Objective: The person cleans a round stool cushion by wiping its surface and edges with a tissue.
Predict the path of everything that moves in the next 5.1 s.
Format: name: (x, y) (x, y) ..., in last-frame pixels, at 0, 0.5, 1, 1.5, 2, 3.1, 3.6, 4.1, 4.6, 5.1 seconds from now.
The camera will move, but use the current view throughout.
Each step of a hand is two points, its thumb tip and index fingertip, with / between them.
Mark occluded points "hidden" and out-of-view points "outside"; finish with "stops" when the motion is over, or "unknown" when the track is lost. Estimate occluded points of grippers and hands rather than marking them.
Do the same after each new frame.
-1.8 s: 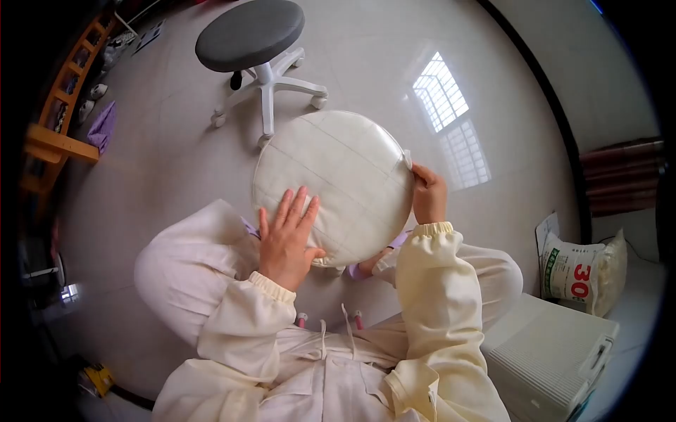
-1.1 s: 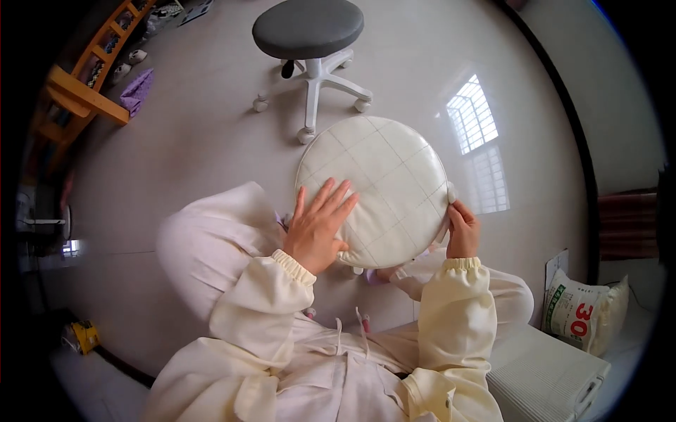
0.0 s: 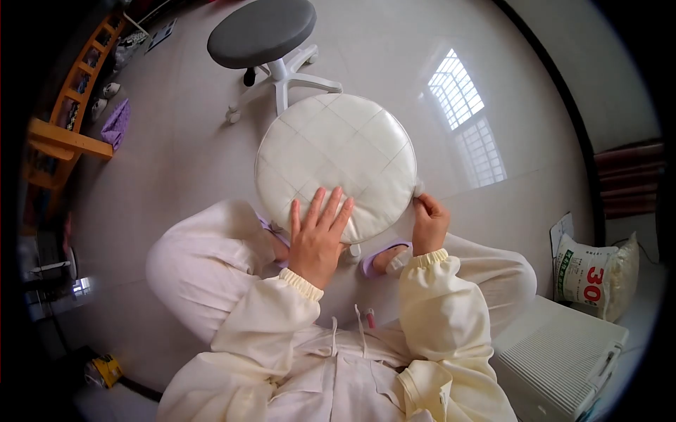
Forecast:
white tissue: (419, 190) (398, 224) (401, 243) (418, 189) (357, 230) (390, 203) (406, 187) (420, 170) (435, 181) (363, 177)
right hand: (414, 199)/(412, 194) (396, 230)/(396, 227) (409, 234)/(400, 225) (421, 204)/(419, 192) (374, 241)/(366, 224) (404, 217)/(399, 194) (419, 201)/(414, 177) (432, 195)/(429, 167) (439, 195)/(435, 182) (375, 190)/(370, 182)

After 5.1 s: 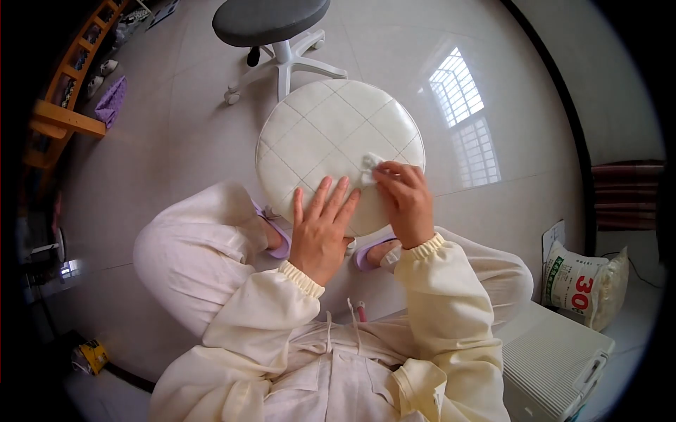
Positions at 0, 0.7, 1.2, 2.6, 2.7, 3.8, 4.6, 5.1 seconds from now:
white tissue: (371, 169) (416, 139) (373, 164) (350, 150) (355, 154) (355, 158) (374, 180) (339, 151)
right hand: (382, 183)/(377, 175) (420, 148)/(419, 144) (380, 179)/(377, 174) (360, 181)/(350, 161) (365, 186)/(356, 166) (364, 181)/(352, 161) (384, 195)/(372, 182) (348, 162)/(342, 152)

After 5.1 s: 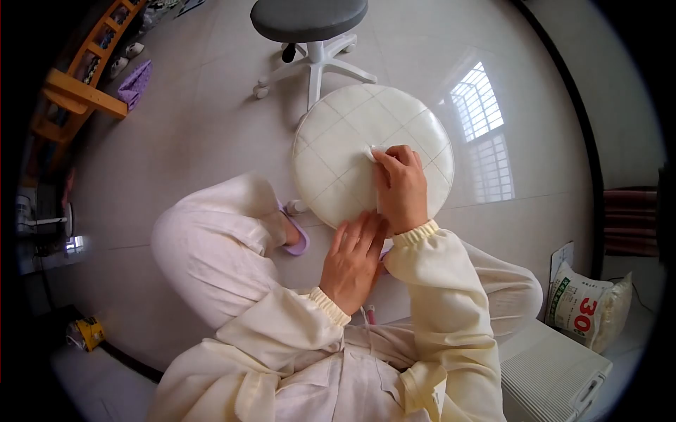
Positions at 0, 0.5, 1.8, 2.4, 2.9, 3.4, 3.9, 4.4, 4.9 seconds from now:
white round cushioned stool: (373, 162) (371, 160) (368, 162) (370, 161) (368, 162) (372, 163) (375, 163) (378, 152) (380, 151)
white tissue: (372, 154) (372, 157) (351, 167) (332, 169) (326, 175) (341, 228) (339, 225) (397, 218) (435, 204)
left hand: (378, 264)/(384, 222) (382, 264)/(383, 222) (314, 195)/(313, 184) (308, 180)/(302, 169) (309, 178)/(303, 164) (324, 203)/(318, 175) (329, 212)/(319, 179) (344, 212)/(340, 182) (374, 231)/(391, 195)
right hand: (380, 165)/(375, 155) (380, 167)/(376, 159) (363, 185)/(354, 170) (330, 199)/(327, 178) (326, 209)/(319, 186) (350, 262)/(342, 242) (348, 255)/(341, 241) (407, 245)/(401, 221) (436, 219)/(439, 199)

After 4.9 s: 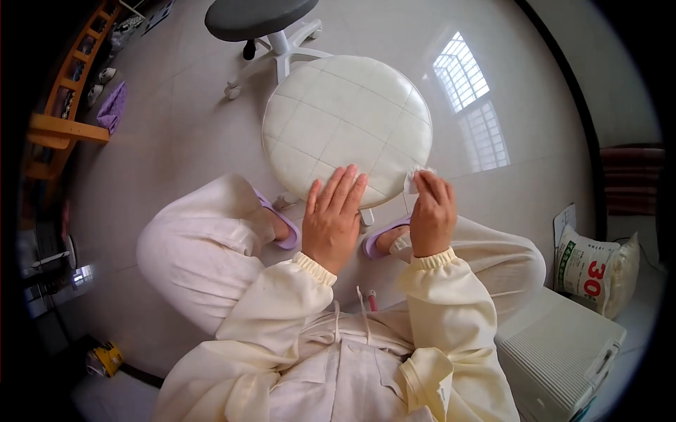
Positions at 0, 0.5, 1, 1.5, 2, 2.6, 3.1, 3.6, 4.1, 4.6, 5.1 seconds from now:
white tissue: (415, 179) (412, 171) (415, 175) (382, 151) (370, 177) (375, 128) (378, 126) (381, 124) (371, 168) (372, 169) (422, 135)
left hand: (354, 216)/(365, 176) (355, 216)/(363, 176) (355, 216)/(362, 176) (363, 227)/(364, 195) (357, 223)/(356, 195) (355, 221)/(357, 196) (356, 223)/(358, 196) stops
right hand: (418, 194)/(418, 173) (415, 192)/(414, 170) (423, 194)/(422, 169) (392, 178)/(382, 153) (387, 194)/(375, 175) (379, 157)/(372, 134) (374, 149)/(365, 124) (383, 157)/(371, 129) (387, 199)/(374, 170) (384, 203)/(368, 175) (422, 165)/(408, 138)

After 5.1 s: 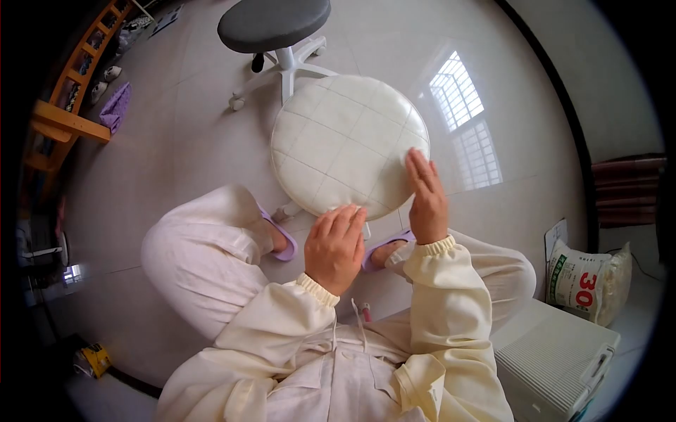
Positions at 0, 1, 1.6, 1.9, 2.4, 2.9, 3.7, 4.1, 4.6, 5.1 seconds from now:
white tissue: (420, 154) (381, 189) (392, 178) (391, 186) (421, 163) (376, 218) (363, 209) (366, 205) (369, 210) (349, 187)
left hand: (358, 237)/(364, 208) (336, 219)/(344, 196) (331, 217)/(343, 196) (333, 217)/(337, 197) (343, 215)/(336, 185) (354, 215)/(350, 181) (339, 212)/(341, 181) (336, 210)/(340, 182) unknown
right hand: (420, 182)/(408, 156) (383, 223)/(377, 195) (402, 213)/(395, 183) (405, 213)/(396, 185) (425, 190)/(420, 165) (379, 244)/(378, 219) (370, 241)/(360, 218) (379, 231)/(378, 207) (387, 224)/(384, 202) (353, 210)/(345, 192)

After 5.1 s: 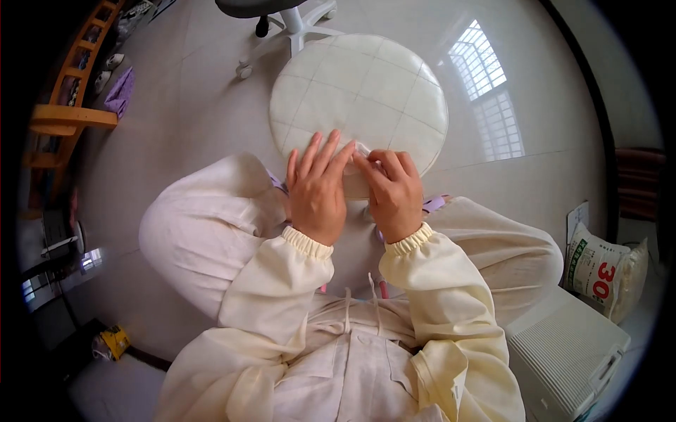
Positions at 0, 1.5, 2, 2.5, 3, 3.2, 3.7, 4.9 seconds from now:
white tissue: (362, 151) (348, 196) (366, 196) (383, 196) (424, 179) hidden hidden (439, 130)
left hand: (336, 170)/(351, 143) (344, 170)/(354, 146) (341, 169)/(360, 145) (342, 171)/(361, 146) (341, 172)/(361, 147) (340, 172)/(361, 148) (339, 175)/(356, 154) (368, 187)/(369, 147)
right hand: (368, 177)/(358, 156) (357, 220)/(354, 209) (350, 230)/(343, 216) (386, 210)/(386, 205) (429, 181)/(425, 177) (438, 168)/(433, 165) (429, 175)/(423, 151) (446, 148)/(441, 131)

